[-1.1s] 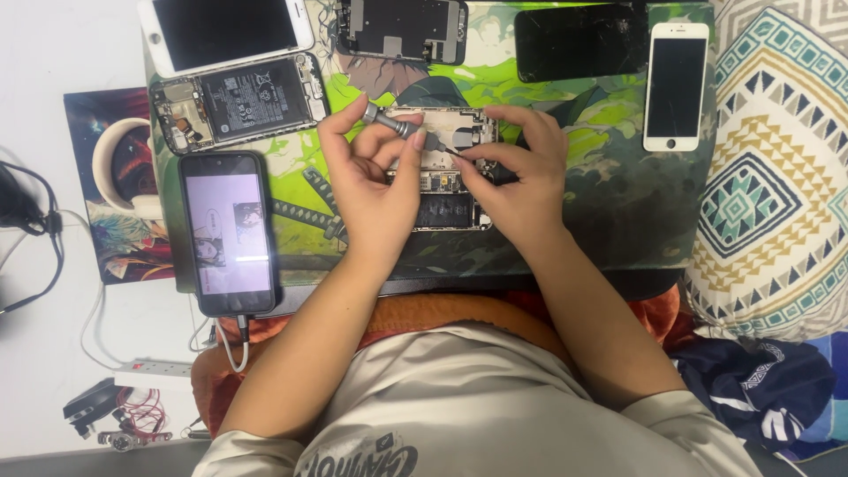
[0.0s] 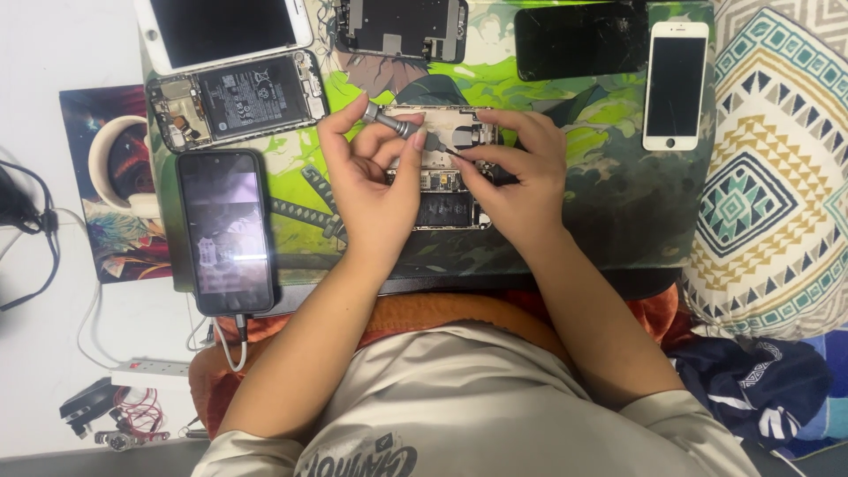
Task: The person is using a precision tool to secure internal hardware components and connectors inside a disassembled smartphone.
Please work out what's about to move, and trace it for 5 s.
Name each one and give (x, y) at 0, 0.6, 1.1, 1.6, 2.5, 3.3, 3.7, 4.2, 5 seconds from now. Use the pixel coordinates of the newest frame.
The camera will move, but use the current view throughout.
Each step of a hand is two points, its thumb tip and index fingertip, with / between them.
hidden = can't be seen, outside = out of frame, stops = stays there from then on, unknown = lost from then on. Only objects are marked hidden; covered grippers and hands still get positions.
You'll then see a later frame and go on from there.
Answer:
silver precision screwdriver: (412, 133) (457, 166) (470, 169) (472, 170) hidden hidden hidden hidden (433, 127)
left hand: (412, 141)/(365, 107) (466, 178)/(442, 138) (477, 182)/(460, 143) (483, 182)/(469, 145) (501, 201)/(525, 182) (515, 206)/(530, 180) (508, 201)/(524, 179) (517, 204)/(527, 177) (445, 136)/(407, 90)
right hand: (458, 150)/(464, 156) (469, 236)/(485, 158) (469, 235)/(487, 164) (470, 236)/(488, 165) (471, 224)/(491, 164) (469, 216)/(489, 171) (468, 222)/(493, 168) (466, 220)/(493, 165) (466, 236)/(484, 165)

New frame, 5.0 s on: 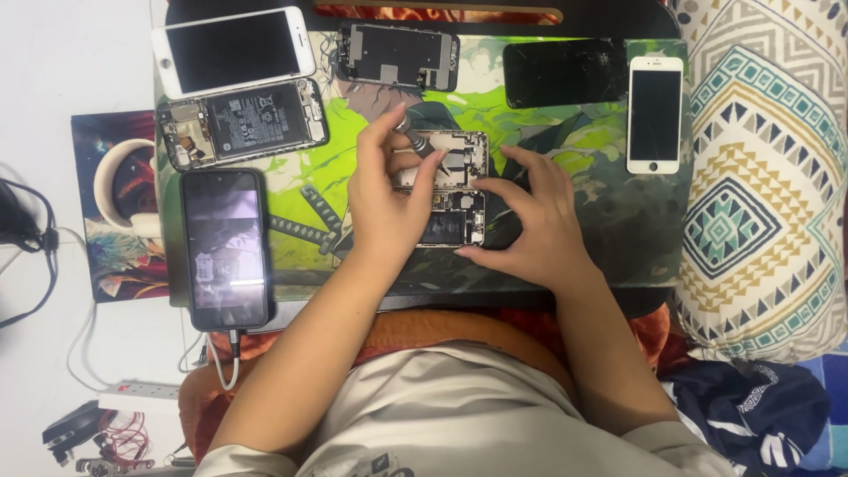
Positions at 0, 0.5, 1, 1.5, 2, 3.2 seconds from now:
left hand: (434, 156)/(397, 112) (434, 155)/(401, 111) (424, 153)/(374, 111) (422, 150)/(374, 111) (424, 154)/(373, 113) (435, 165)/(384, 117)
right hand: (456, 253)/(473, 184) (457, 254)/(481, 177) (459, 183)/(467, 169) (458, 179)/(463, 177) (463, 178)/(466, 181) (454, 244)/(475, 174)

